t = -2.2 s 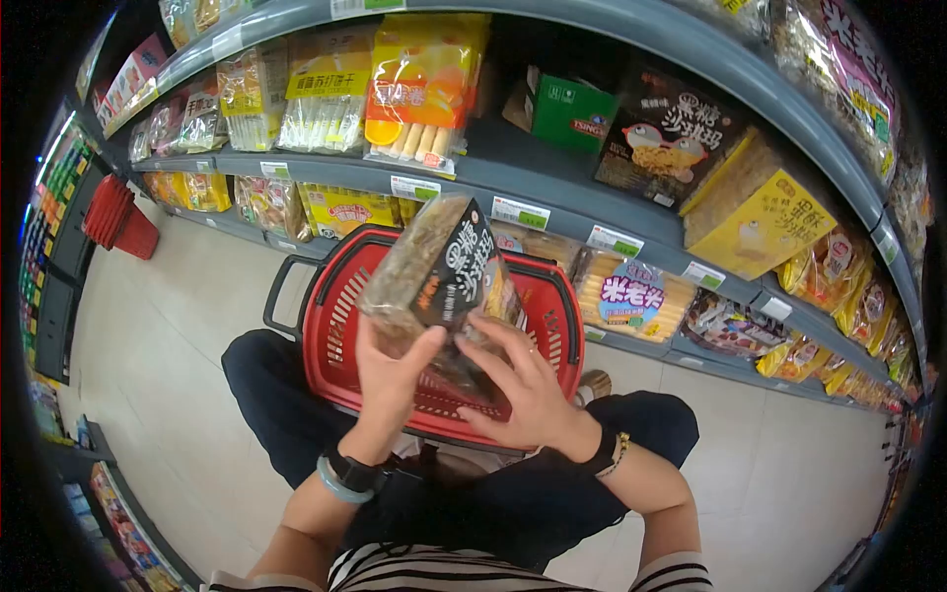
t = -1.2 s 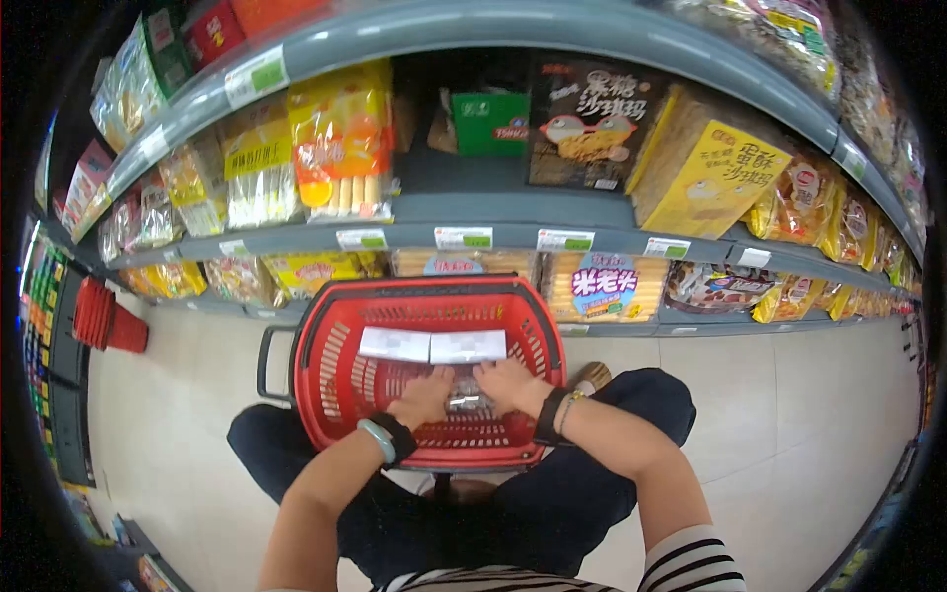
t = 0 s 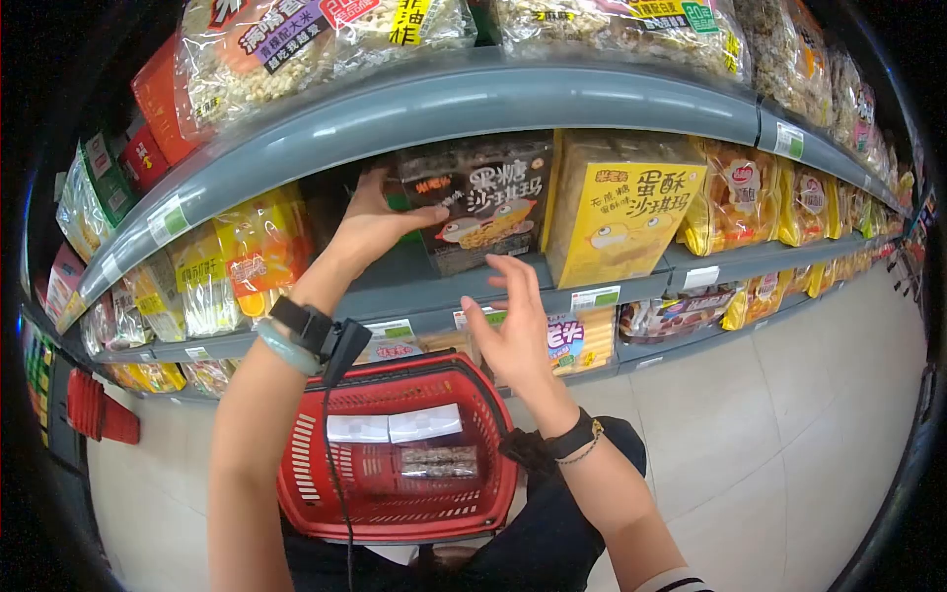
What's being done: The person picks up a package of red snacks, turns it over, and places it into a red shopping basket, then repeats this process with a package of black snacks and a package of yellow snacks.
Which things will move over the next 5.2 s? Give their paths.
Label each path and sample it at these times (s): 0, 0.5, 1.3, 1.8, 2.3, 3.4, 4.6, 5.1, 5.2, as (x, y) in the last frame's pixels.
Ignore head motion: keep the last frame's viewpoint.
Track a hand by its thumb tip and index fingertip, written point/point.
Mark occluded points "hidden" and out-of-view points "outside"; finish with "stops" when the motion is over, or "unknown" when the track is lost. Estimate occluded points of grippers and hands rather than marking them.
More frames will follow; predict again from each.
black sachima snack package: (476, 203) (421, 321) (414, 381) (457, 402) (504, 393) (466, 383) (399, 367) (397, 371) (397, 375)
left hand: (443, 211)/(404, 165) (368, 365)/(330, 302) (336, 444)/(342, 412) (437, 529)/(392, 449) (533, 563)/(530, 512) (417, 480)/(386, 438) (400, 474)/(386, 451) (398, 462)/(412, 454) (399, 461)/(412, 454)
right hand: (469, 305)/(490, 261) (496, 308)/(548, 241) (469, 352)/(429, 368) (458, 360)/(407, 377) (480, 375)/(384, 403) (428, 390)/(402, 394) (446, 348)/(423, 353) (430, 359)/(437, 343) (428, 362)/(438, 342)

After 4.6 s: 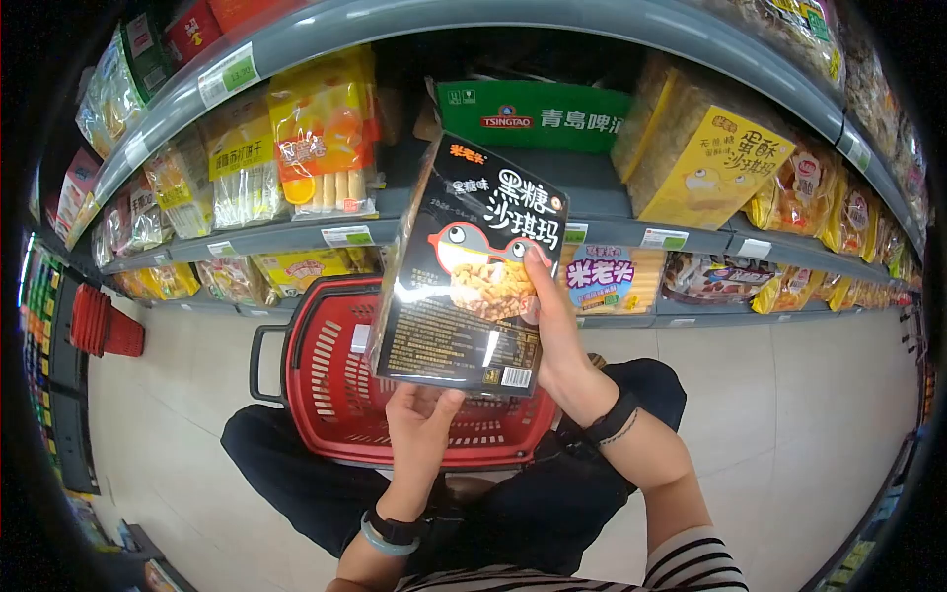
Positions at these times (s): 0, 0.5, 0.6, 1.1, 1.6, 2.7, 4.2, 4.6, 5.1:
black sachima snack package: (471, 269) (475, 273) (475, 277) (471, 279) (472, 279) (476, 288) (474, 281) (492, 277) (468, 297)
left hand: (461, 389)/(446, 362) (460, 375)/(471, 368) (462, 373)/(473, 368) (455, 369)/(466, 375) (452, 367)/(473, 361) (496, 392)/(484, 368) (463, 378)/(484, 356) (429, 370)/(456, 348) (396, 371)/(441, 343)
right hand: (535, 253)/(501, 257) (526, 260)/(520, 248) (523, 262)/(520, 248) (519, 262)/(520, 262) (526, 256)/(508, 256) (546, 268)/(516, 266) (545, 282)/(538, 248) (562, 296)/(562, 243) (557, 328)/(551, 254)

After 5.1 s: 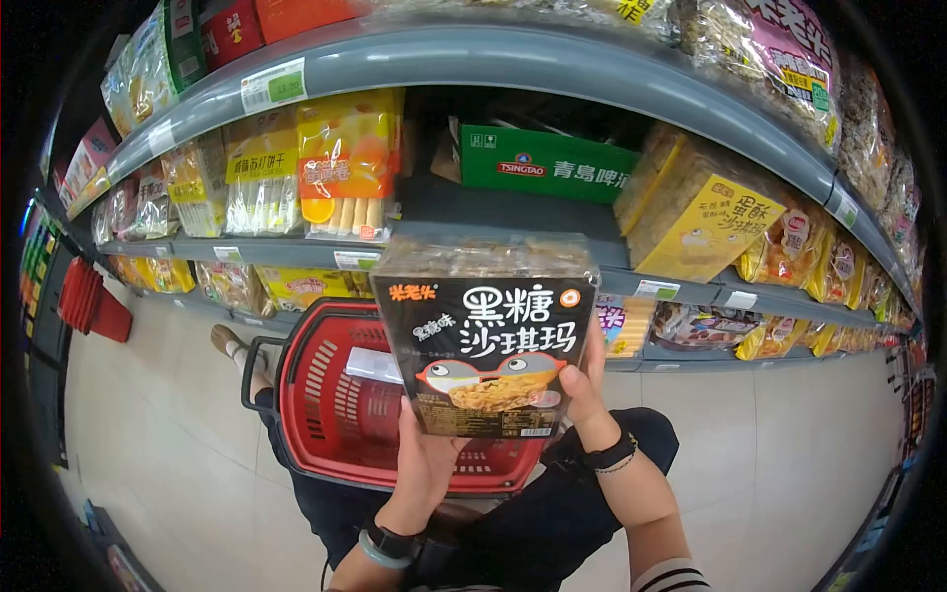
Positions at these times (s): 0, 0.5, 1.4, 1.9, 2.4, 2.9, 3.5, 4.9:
black sachima snack package: hidden hidden hidden (450, 414) (446, 411) (487, 417) hidden hidden
black sachima snack package: (488, 334) (518, 325) (419, 395) (368, 399) (384, 411) (364, 413) stops
yellow sachima snack package: (710, 222) (710, 222) (710, 222) (710, 222) (710, 222) (710, 222) (719, 261) (454, 406)
left hand: (403, 396)/(446, 373) (415, 404)/(458, 383) (397, 431)/(382, 339) (357, 419)/(362, 372) (380, 416)/(392, 400) (499, 339)/(496, 329) (693, 303)/(662, 209) (378, 382)/(425, 378)
right hand: (563, 367)/(558, 300) (599, 330)/(579, 292) (456, 436)/(460, 369) (453, 415)/(452, 379) (458, 448)/(439, 413) (576, 268)/(587, 267) (762, 310)/(749, 276) (498, 351)/(490, 354)

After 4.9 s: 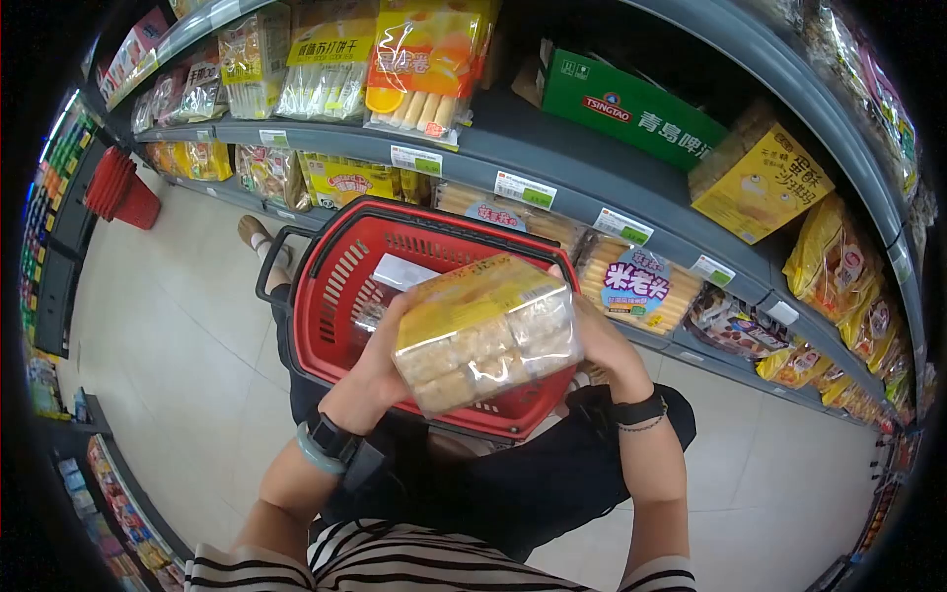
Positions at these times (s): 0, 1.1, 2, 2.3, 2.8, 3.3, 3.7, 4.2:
yellow sachima snack package: (485, 332) (479, 309) (484, 308) (466, 308) (486, 344) (477, 309) (494, 313) (511, 311)
left hand: (412, 286)/(463, 295) (422, 310)/(397, 258) (385, 298)/(419, 277) (392, 285)/(403, 261) (422, 291)/(471, 291) (444, 354)/(427, 297) (458, 349)/(412, 268) (503, 372)/(488, 258)
right hand: (551, 282)/(536, 286) (572, 304)/(553, 245) (585, 327)/(577, 238) (538, 360)/(569, 243) (529, 373)/(533, 254) (521, 378)/(550, 275) (534, 368)/(633, 227) (528, 361)/(558, 256)

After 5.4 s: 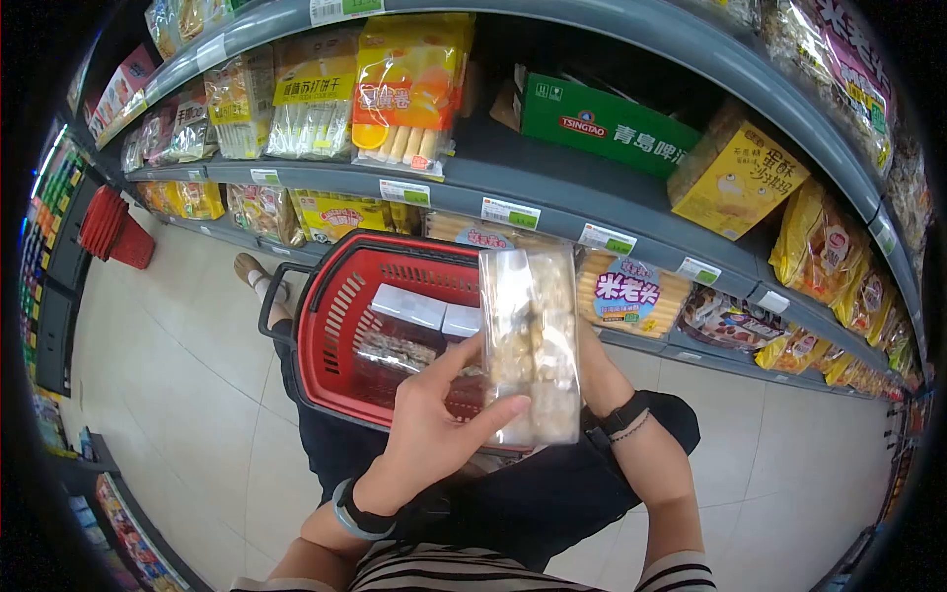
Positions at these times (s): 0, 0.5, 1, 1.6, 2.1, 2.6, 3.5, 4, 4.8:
yellow sachima snack package: (530, 346) (526, 341) (530, 359) (528, 315) (526, 303) (520, 328) (506, 340) (463, 330) (490, 350)
left hand: (521, 403)/(490, 338) (512, 386)/(492, 334) (502, 394)/(491, 351) (518, 442)/(491, 372) (507, 432)/(456, 328) (474, 396)/(446, 332) (483, 396)/(461, 339) (388, 350)/(374, 318) (482, 368)/(501, 372)
right hand: (558, 286)/(526, 296) (549, 296)/(520, 305) (582, 275)/(529, 274) (604, 241)/(545, 219) (606, 230)/(540, 213) (588, 251)/(532, 254) (576, 268)/(529, 262) (548, 269)/(519, 279) (489, 285)/(495, 288)

